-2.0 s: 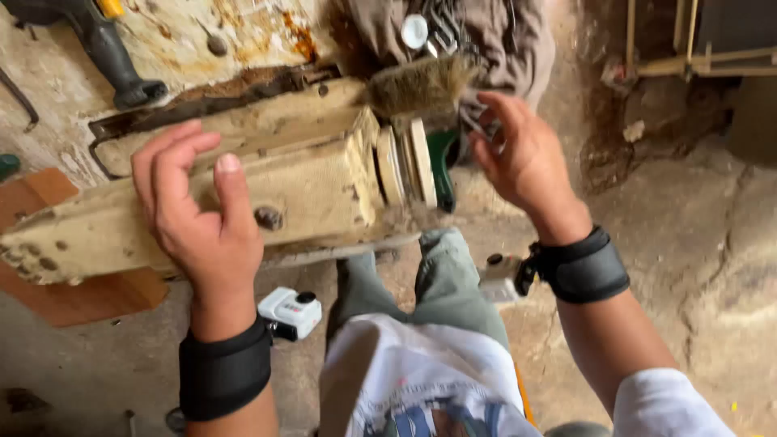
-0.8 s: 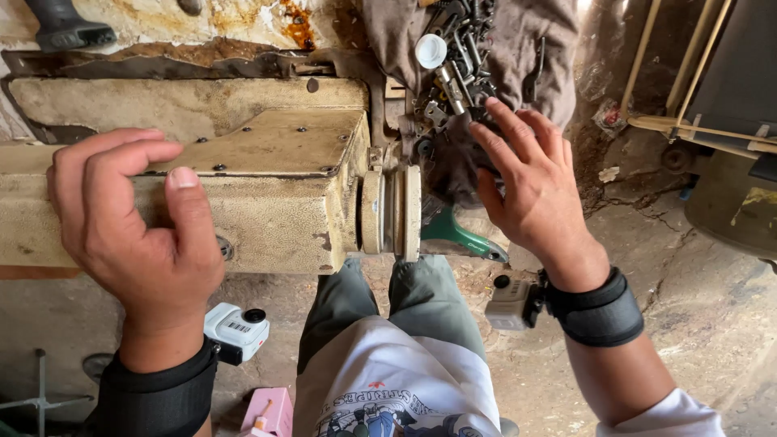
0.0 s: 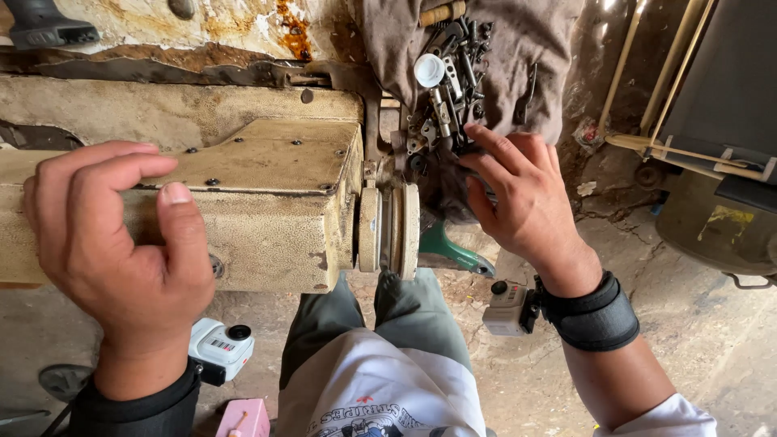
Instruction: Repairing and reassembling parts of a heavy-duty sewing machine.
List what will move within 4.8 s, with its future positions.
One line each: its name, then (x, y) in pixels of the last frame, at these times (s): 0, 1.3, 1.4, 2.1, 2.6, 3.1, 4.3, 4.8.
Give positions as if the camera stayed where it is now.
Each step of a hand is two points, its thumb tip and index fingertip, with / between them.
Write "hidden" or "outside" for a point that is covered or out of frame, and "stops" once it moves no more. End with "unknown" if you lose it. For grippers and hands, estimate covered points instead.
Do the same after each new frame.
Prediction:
left hand: (158, 208)/(166, 198) (178, 190)/(179, 187) (181, 190)/(179, 186) (196, 186)/(196, 184) (200, 184)/(202, 183) (183, 205)/(194, 193) (218, 207)/(228, 194) (216, 206)/(229, 194)
right hand: (476, 179)/(468, 160) (526, 78)/(529, 72) (530, 80)/(529, 70) (545, 100)/(538, 93) (538, 103)/(532, 94) (514, 163)/(519, 169) (510, 183)/(506, 173) (451, 170)/(462, 164)

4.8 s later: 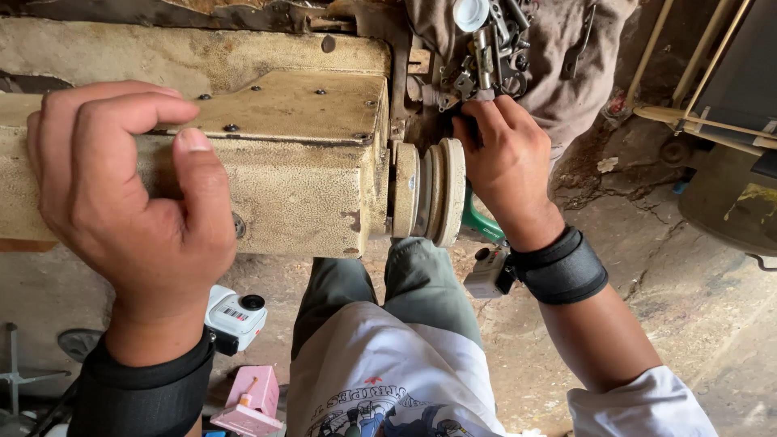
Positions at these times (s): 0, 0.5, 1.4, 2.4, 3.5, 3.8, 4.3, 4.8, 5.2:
small metal clip: hidden hidden hidden hidden (358, 381) outside outside outside outside
left hand: (176, 162)/(187, 147) (164, 168)/(176, 153) (159, 170)/(172, 154) (139, 178)/(151, 163) (17, 250)/(0, 253) outside outside outside outside
right hand: (454, 122)/(466, 114) (446, 100)/(458, 95) (462, 110)/(465, 101) (484, 128)/(478, 129) (360, 400)/(366, 382) outside outside outside outside

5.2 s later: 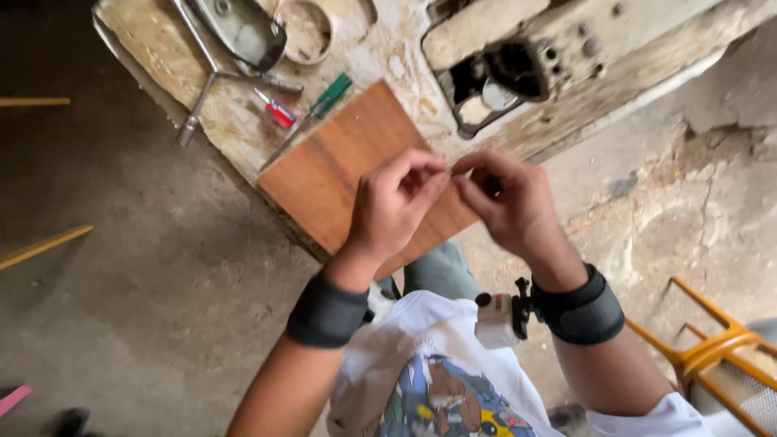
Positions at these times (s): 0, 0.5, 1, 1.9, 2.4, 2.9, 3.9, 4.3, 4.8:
small metal clip: (450, 174) (459, 68) (470, 48) (469, 34) (470, 30) (476, 35) outside outside hidden
left hand: (447, 173)/(443, 166) (454, 75)/(455, 66) (468, 52)/(466, 50) (470, 43)/(466, 34) (470, 39)/(470, 33) (475, 43)/(469, 32) outside outside outside
right hand: (460, 184)/(459, 176) (456, 139)/(461, 135) (455, 167)/(455, 167) (450, 181)/(450, 183) (451, 184)/(451, 185) (460, 191)/(461, 194) outside outside outside

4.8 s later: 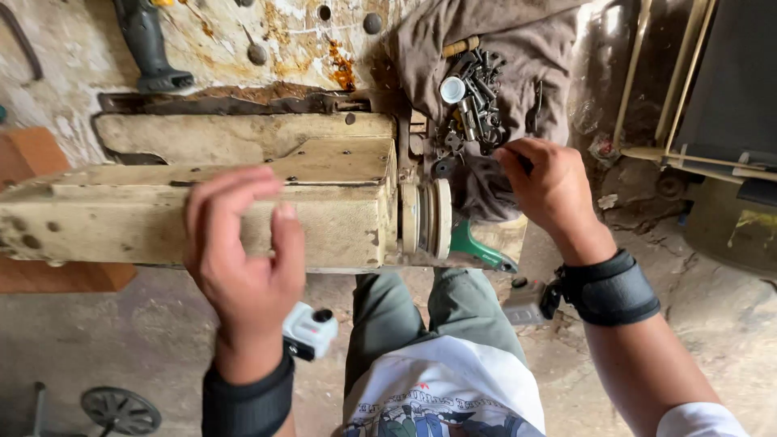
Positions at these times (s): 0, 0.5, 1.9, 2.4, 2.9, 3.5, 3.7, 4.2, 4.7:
flat black metal plate: hidden hidden hidden hidden hidden hidden (504, 121) (527, 134) hidden
yellow plastic part: hidden hidden (491, 130) (490, 128) (485, 159) stops
left hand: (288, 207)/(282, 193) (300, 141)/(294, 131) (317, 133)/(313, 124) (322, 129)/(316, 118) (326, 128)/(323, 118) (323, 128)/(318, 120) (319, 128)/(315, 120) (319, 133)/(316, 122) (312, 130)/(309, 122)
right hand: (502, 150)/(505, 146) (489, 106)/(498, 107) (500, 145)/(500, 123) (463, 144)/(479, 130) (498, 153)/(506, 131) (496, 117)/(499, 97) (498, 131)/(506, 115) (549, 126)/(547, 127) (483, 107)/(483, 82)

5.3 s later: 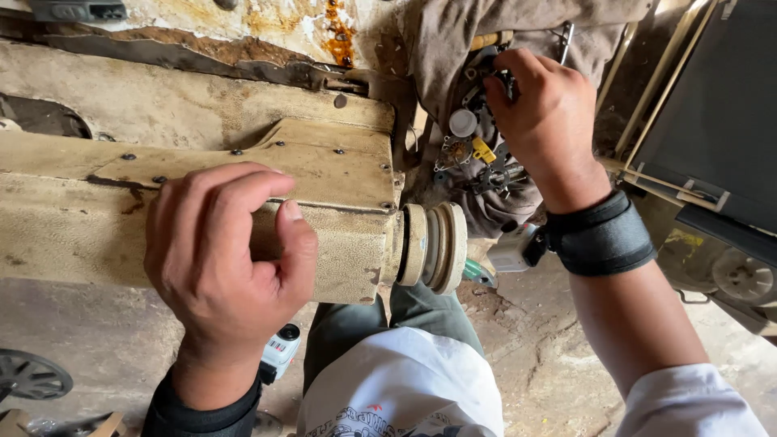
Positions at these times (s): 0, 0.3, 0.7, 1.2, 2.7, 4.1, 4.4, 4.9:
L-shaped flat metal lever: hidden hidden (509, 165) (561, 264) outside hidden hidden hidden
left hand: (282, 198)/(277, 186) (278, 200)/(271, 188) (277, 215)/(271, 200) (268, 240)/(263, 238) outside outside/(355, 420) (368, 394)/(347, 378) (365, 385)/(344, 369)
right hand: (496, 78)/(502, 69) (512, 87)/(516, 90) (526, 166)/(517, 172) (581, 269)/(582, 263) outside (517, 256)/(519, 238) (467, 186)/(467, 180) (478, 178)/(493, 169)

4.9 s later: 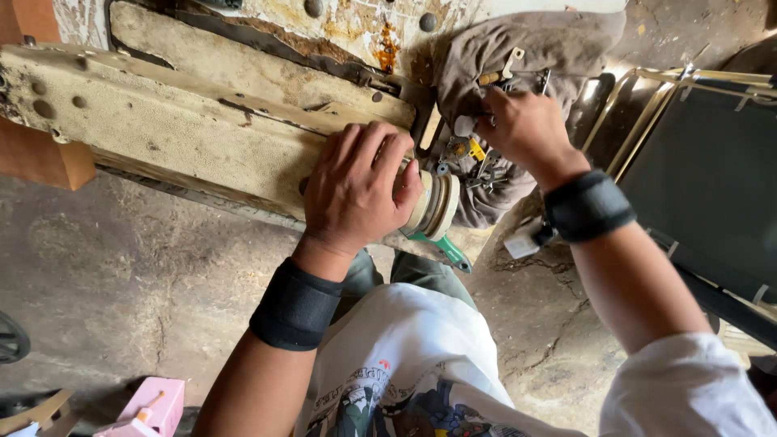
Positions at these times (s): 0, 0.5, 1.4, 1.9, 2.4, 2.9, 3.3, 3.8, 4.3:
bent metal thread guide: hidden hidden (628, 156) (287, 281) (136, 173) (24, 93) (94, 33) (158, 29) (167, 32)
left hand: (413, 162)/(404, 145) (410, 158)/(403, 144) (455, 168)/(445, 158) (257, 244)/(265, 228) (5, 175)/(15, 171) outside (75, 2)/(92, 6) (162, 8)/(179, 17) outside/(185, 12)
right hand: (483, 119)/(493, 117) (515, 124)/(513, 116) (624, 172)/(621, 169) (303, 263)/(312, 254) (67, 188)/(82, 181) (52, 119)/(67, 119) (93, 64)/(102, 74) (141, 39)/(141, 52) (154, 41)/(145, 53)

